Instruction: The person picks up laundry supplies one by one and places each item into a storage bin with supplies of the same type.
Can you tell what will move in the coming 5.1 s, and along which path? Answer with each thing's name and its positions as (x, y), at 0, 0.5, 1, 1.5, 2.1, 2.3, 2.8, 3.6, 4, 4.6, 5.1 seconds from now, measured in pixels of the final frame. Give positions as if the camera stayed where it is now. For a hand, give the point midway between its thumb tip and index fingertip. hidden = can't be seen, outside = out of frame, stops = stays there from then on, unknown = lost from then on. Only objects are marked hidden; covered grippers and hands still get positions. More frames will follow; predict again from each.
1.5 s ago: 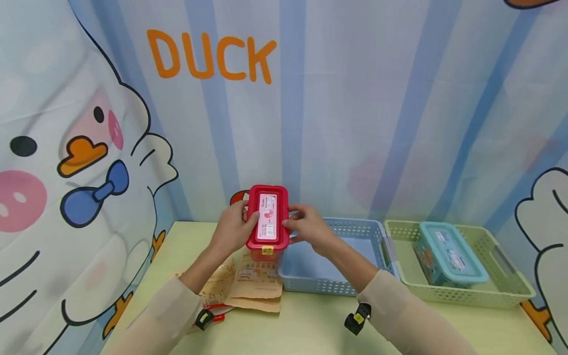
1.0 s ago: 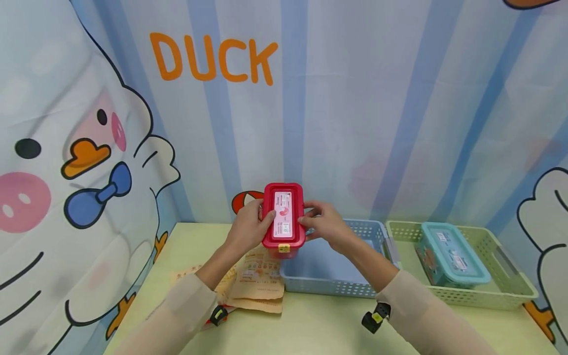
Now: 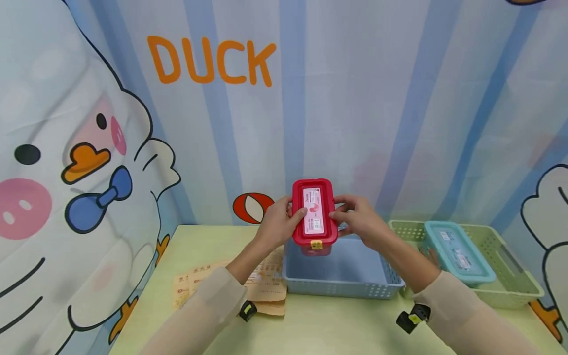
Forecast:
red lidded plastic box: (313, 215) (322, 216) (330, 216) (340, 218) (352, 219) (356, 219) (367, 222) (375, 227) (383, 225) (394, 223) (401, 225)
left hand: (301, 206) (305, 205) (313, 206) (323, 209) (333, 211) (336, 211) (347, 212) (356, 221) (364, 223) (373, 221) (380, 226)
right hand: (326, 205) (333, 205) (341, 205) (350, 207) (362, 208) (365, 207) (374, 210) (379, 216) (387, 215) (400, 210) (405, 212)

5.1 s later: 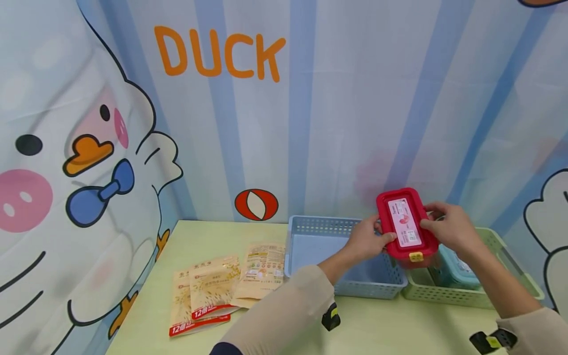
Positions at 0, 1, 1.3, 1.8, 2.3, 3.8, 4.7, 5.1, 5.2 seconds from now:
red lidded plastic box: (405, 226) (418, 237) (422, 242) (425, 250) stops
left hand: (384, 226) (395, 237) (400, 240) (403, 249) (400, 249) (398, 249) (396, 252) (391, 242) (387, 238)
right hand: (409, 213) (422, 224) (426, 230) (428, 239) (428, 241) (428, 243) (422, 240) (419, 237) (417, 236)

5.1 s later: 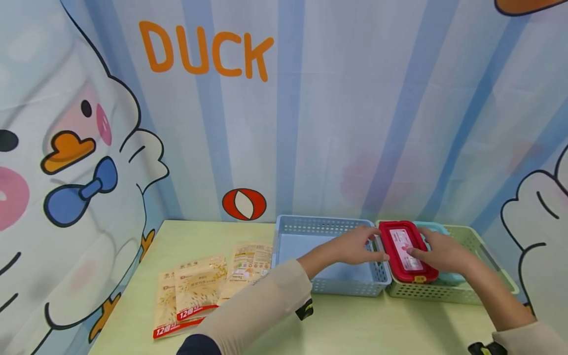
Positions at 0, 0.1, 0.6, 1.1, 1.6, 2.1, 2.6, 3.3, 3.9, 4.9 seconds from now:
left hand: (376, 240) (372, 236) (345, 228) (318, 219) (298, 219) (280, 223) (263, 236) (253, 260) (249, 280) (244, 278)
right hand: (403, 236) (401, 235) (382, 224) (367, 216) (354, 221) (328, 229) (302, 239) (262, 256) (260, 271) (263, 273)

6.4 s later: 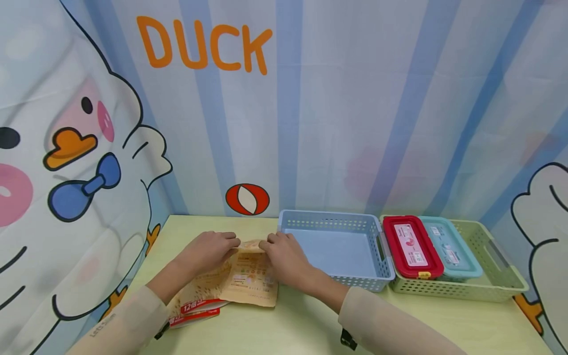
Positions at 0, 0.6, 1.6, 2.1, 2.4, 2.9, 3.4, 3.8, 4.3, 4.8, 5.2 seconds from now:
pale yellow laundry pouch: (250, 247) (249, 243) (253, 221) (264, 213) (269, 212) (279, 203) (291, 198) (298, 194) (302, 192) (305, 196) (308, 201)
left hand: (239, 247) (235, 232) (243, 203) (248, 202) (253, 206) (260, 202) (270, 198) (277, 198) (283, 197) (286, 200) (289, 203)
right hand: (265, 248) (271, 242) (273, 224) (283, 219) (289, 217) (298, 209) (310, 199) (319, 192) (325, 190) (327, 192) (329, 196)

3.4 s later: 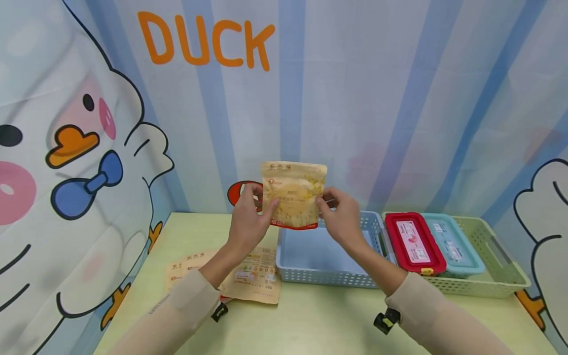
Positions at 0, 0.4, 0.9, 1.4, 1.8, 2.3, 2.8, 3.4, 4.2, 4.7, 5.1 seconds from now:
pale yellow laundry pouch: (294, 195) (300, 191) (304, 189) (308, 194) (310, 198) (315, 209) (315, 220) (315, 232) (313, 239) (312, 242) (311, 245)
left hand: (273, 196) (280, 195) (285, 194) (288, 197) (291, 200) (299, 208) (302, 216) (304, 225) (310, 236) stops
right hand: (313, 197) (322, 190) (327, 187) (330, 189) (331, 194) (335, 202) (334, 215) (333, 224) (329, 232) stops

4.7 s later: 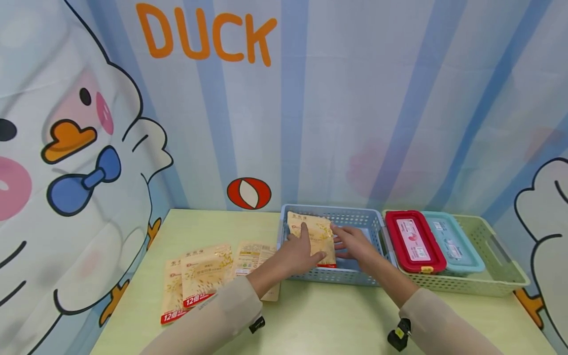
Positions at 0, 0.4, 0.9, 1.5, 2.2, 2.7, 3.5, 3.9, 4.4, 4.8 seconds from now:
left hand: (311, 233) (312, 234) (312, 237) (314, 235) (313, 224) (306, 215) (290, 218) (283, 215) (275, 213) (271, 221)
right hand: (327, 226) (325, 229) (325, 232) (324, 233) (326, 228) (325, 219) (314, 218) (309, 218) (303, 220) (294, 229)

